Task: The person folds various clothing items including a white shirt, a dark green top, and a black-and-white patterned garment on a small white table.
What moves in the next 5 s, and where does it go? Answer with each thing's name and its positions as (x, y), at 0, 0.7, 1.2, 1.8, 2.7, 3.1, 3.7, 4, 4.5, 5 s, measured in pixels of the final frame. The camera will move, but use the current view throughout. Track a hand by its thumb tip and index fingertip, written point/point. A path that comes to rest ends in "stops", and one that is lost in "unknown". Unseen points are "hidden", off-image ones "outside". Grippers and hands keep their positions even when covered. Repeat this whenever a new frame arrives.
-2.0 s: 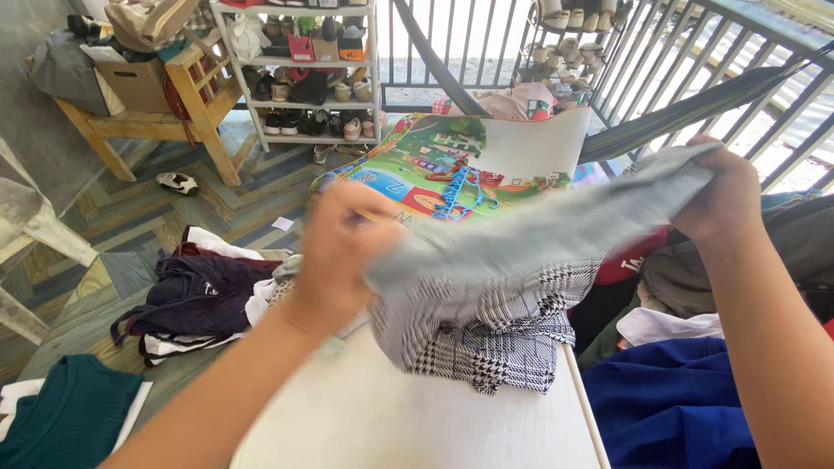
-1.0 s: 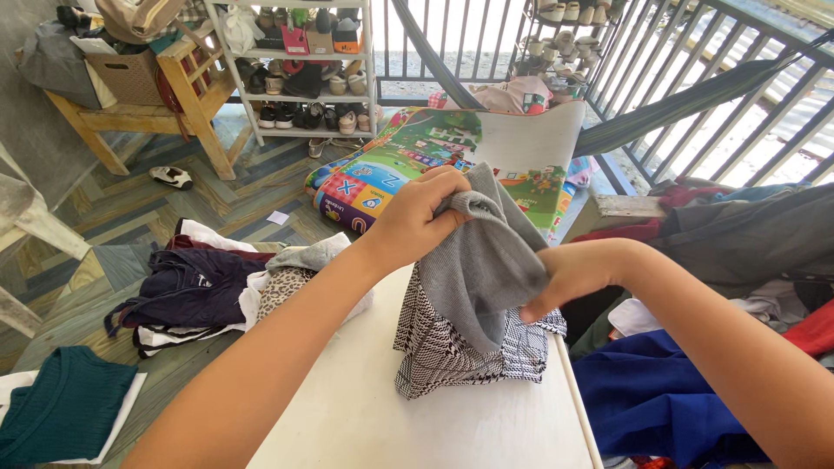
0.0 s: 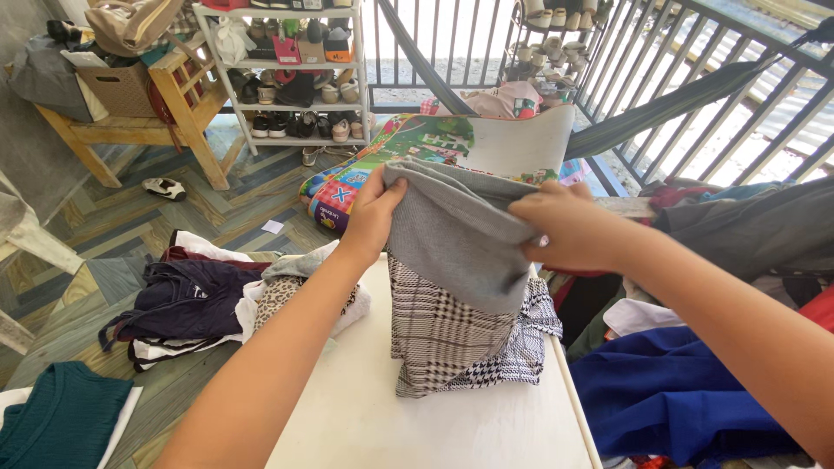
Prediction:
black-and-white houndstooth pants with gray waistband: (463, 280) (481, 274) (501, 277) (617, 237) (588, 191) (479, 235) (412, 313) (417, 305) (413, 311) (419, 303)
left hand: (402, 181)/(411, 168) (419, 169)/(421, 159) (537, 201)/(519, 182) (533, 308)/(539, 290) (418, 247)/(411, 237) (382, 319)/(412, 308) (390, 313)/(392, 315) (389, 311)/(393, 311) (387, 308)/(385, 312) (406, 265)/(419, 267)
right hand: (526, 256)/(509, 220) (557, 213)/(550, 193) (555, 185)/(554, 158) (729, 129)/(728, 104) outside (567, 61)/(576, 28) (468, 304)/(486, 330) (469, 298)/(486, 326) (470, 299)/(487, 329) (467, 276)/(463, 276)

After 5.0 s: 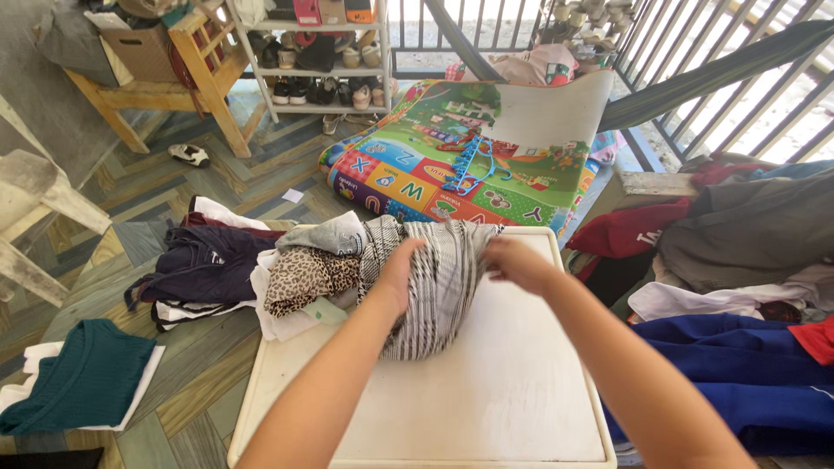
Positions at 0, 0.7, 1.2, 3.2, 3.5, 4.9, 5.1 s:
black-and-white houndstooth pants with gray waistband: (433, 284) (493, 124) (485, 183) (547, 211) (515, 296) (509, 279) (513, 277)
left hand: (420, 245)/(433, 247) outside (453, 2)/(496, 13) outside (472, 237)/(431, 221) (466, 326)/(467, 309) (480, 269)/(471, 269)
right hand: (483, 258)/(480, 258) (633, 31)/outside (571, 97)/(498, 122) outside (529, 217)/(524, 208) (522, 332)/(509, 303) (545, 313)/(536, 276)

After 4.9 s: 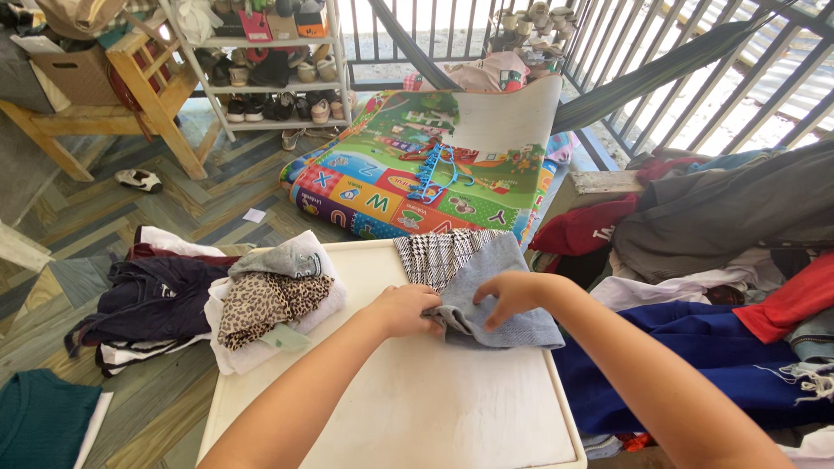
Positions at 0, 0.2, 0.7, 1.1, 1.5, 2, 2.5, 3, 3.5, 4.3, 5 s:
black-and-white houndstooth pants with gray waistband: (476, 280) (479, 278) (483, 259) (470, 279) (466, 281) (465, 280) (437, 259) (435, 122) (427, 92) (416, 261) (417, 185)
left hand: (435, 331)/(436, 313) (445, 272)/(437, 273) (441, 236)/(429, 221) (428, 288)/(432, 272) (427, 327)/(436, 309) (420, 305)/(420, 296) (380, 254)/(385, 239) (368, 63)/(356, 53) (348, 25)/(359, 17) (345, 219)/(374, 224) (354, 150)/(355, 147)
right hand: (491, 332)/(477, 304) (511, 312)/(502, 275) (508, 277)/(507, 262) (505, 285)/(512, 268) (513, 293)/(504, 280) (520, 298)/(513, 287) (500, 290)/(495, 266) (518, 68)/(521, 36) outside (503, 179)/(478, 170) (502, 131)/(490, 116)

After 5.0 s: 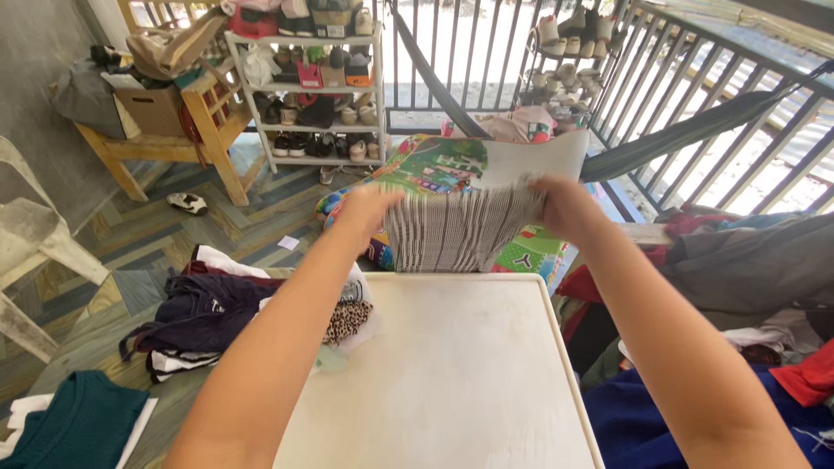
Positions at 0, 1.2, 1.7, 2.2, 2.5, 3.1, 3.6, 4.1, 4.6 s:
black-and-white houndstooth pants with gray waistband: (456, 228) (484, 133) (471, 344) (465, 351) (465, 351) (465, 351) (465, 351) (463, 358) (458, 317)
left hand: (400, 194)/(400, 191) (395, 46)/(392, 46) (400, 413)/(408, 407) (430, 424)/(435, 357) (423, 369)/(427, 330) (406, 348)/(428, 336) (404, 361)/(425, 346) (403, 401)/(428, 384) (396, 340)/(402, 342)
right hand: (535, 184)/(524, 171) (601, 49)/(603, 44) (558, 425)/(554, 416) (483, 400)/(480, 363) (471, 342)/(467, 309) (475, 350)/(467, 317) (476, 363)/(466, 327) outside/(489, 417) (523, 295)/(503, 309)

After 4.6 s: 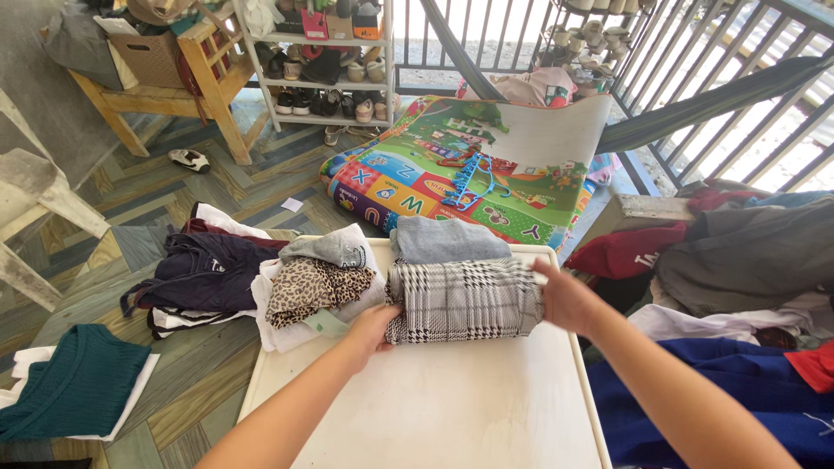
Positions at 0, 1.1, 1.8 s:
black-and-white houndstooth pants with gray waistband: (463, 287) (486, 331) (469, 306)
left hand: (396, 308)/(403, 311) (432, 354)/(428, 340) (470, 325)/(472, 292)
right hand: (532, 266)/(510, 280) (562, 359)/(552, 353) (479, 308)/(480, 276)

